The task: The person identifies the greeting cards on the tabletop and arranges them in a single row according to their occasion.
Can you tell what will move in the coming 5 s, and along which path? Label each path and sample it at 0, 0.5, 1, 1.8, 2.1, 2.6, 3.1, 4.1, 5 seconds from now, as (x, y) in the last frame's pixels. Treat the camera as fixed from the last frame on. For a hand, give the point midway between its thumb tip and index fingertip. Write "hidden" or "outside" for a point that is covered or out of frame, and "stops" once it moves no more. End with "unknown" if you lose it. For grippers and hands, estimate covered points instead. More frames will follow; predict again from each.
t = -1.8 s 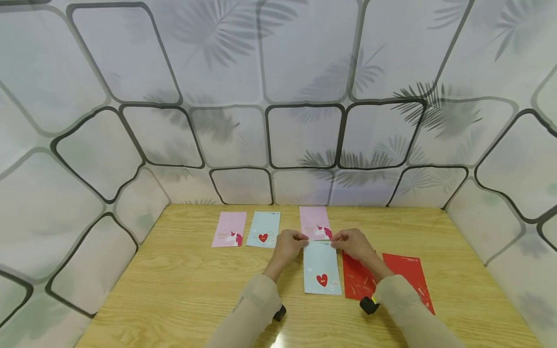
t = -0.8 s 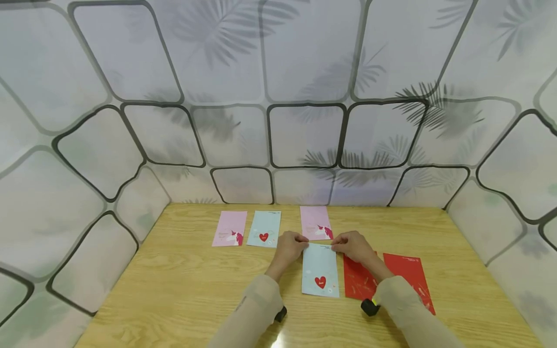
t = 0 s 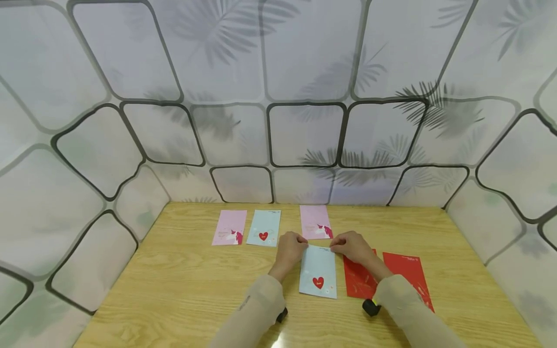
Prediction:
left hand: (306, 244) (305, 243) (304, 243) (276, 224) (262, 223) (252, 217) (253, 211) (259, 211) (259, 215)
right hand: (330, 248) (331, 248) (331, 246) (324, 230) (317, 227) (309, 221) (296, 217) (281, 216) (279, 218)

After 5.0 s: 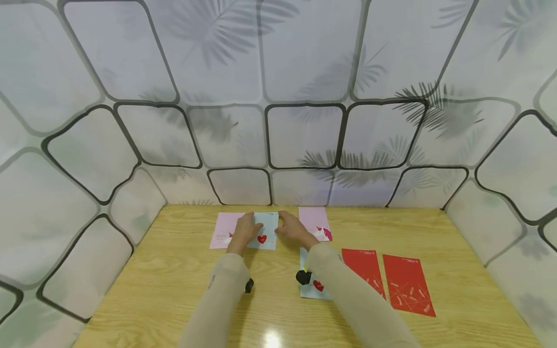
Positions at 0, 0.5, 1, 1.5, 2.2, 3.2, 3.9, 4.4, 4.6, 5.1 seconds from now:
light blue card with red heart: (265, 230) (265, 234) (267, 237) (267, 238) (269, 245) (270, 267) (271, 269) (275, 268) stops
left hand: (257, 218) (259, 220) (255, 216) (254, 210) (256, 212) (258, 234) (260, 240) (264, 242) stops
right hand: (277, 220) (278, 217) (278, 217) (280, 214) (283, 214) (283, 240) (285, 246) (286, 247) stops

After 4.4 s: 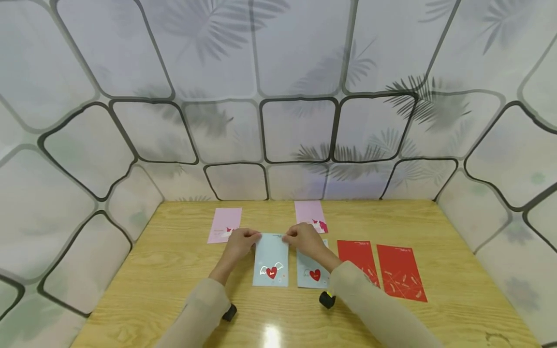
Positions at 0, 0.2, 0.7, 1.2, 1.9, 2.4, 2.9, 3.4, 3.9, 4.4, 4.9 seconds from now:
left hand: (261, 236) (263, 236) (265, 237) (264, 238) (264, 239) (264, 240) (264, 239) (263, 228) (269, 223) (270, 223) (265, 223)
right hand: (283, 240) (285, 240) (287, 240) (287, 241) (288, 241) (288, 241) (289, 239) (300, 227) (313, 222) (316, 220) (309, 221)

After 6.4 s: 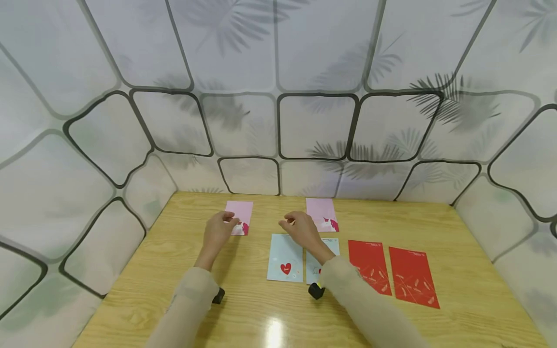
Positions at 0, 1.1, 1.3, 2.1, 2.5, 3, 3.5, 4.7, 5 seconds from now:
left hand: (236, 218) (223, 212) (224, 211) (227, 218) (227, 214) (228, 205) (230, 199) (225, 180) (225, 182)
right hand: (282, 220) (256, 216) (255, 215) (250, 215) (250, 217) (251, 214) (255, 199) (254, 187) (254, 191)

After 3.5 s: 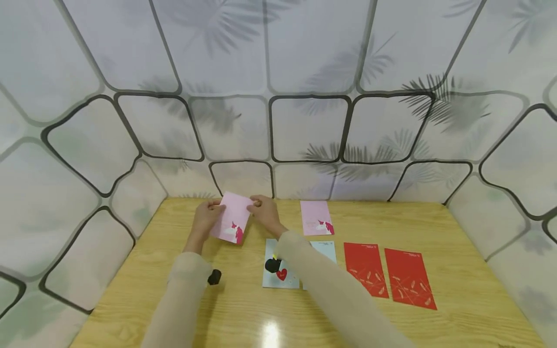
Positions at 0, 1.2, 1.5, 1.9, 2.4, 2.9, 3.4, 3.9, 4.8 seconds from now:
pink unicorn card: (233, 217) (230, 216) (230, 222) (233, 234) (236, 252) (241, 258) (242, 260) stops
left hand: (223, 204) (217, 185) (217, 187) (218, 201) (221, 218) (227, 227) (229, 229) (232, 233) (233, 236)
right hand: (248, 203) (247, 192) (247, 196) (249, 208) (251, 224) (255, 232) (255, 234) (256, 236) (259, 238)

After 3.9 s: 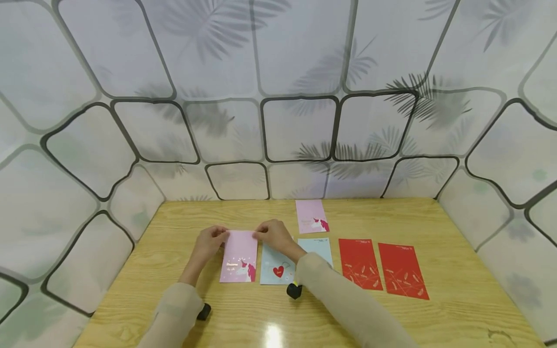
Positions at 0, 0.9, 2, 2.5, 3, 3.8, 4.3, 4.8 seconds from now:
left hand: (228, 233) (230, 236) (231, 239) (230, 236) (232, 225) (255, 214) (275, 213) (286, 217)
right hand: (253, 235) (255, 237) (257, 239) (256, 234) (265, 224) (298, 213) (317, 211) (328, 215)

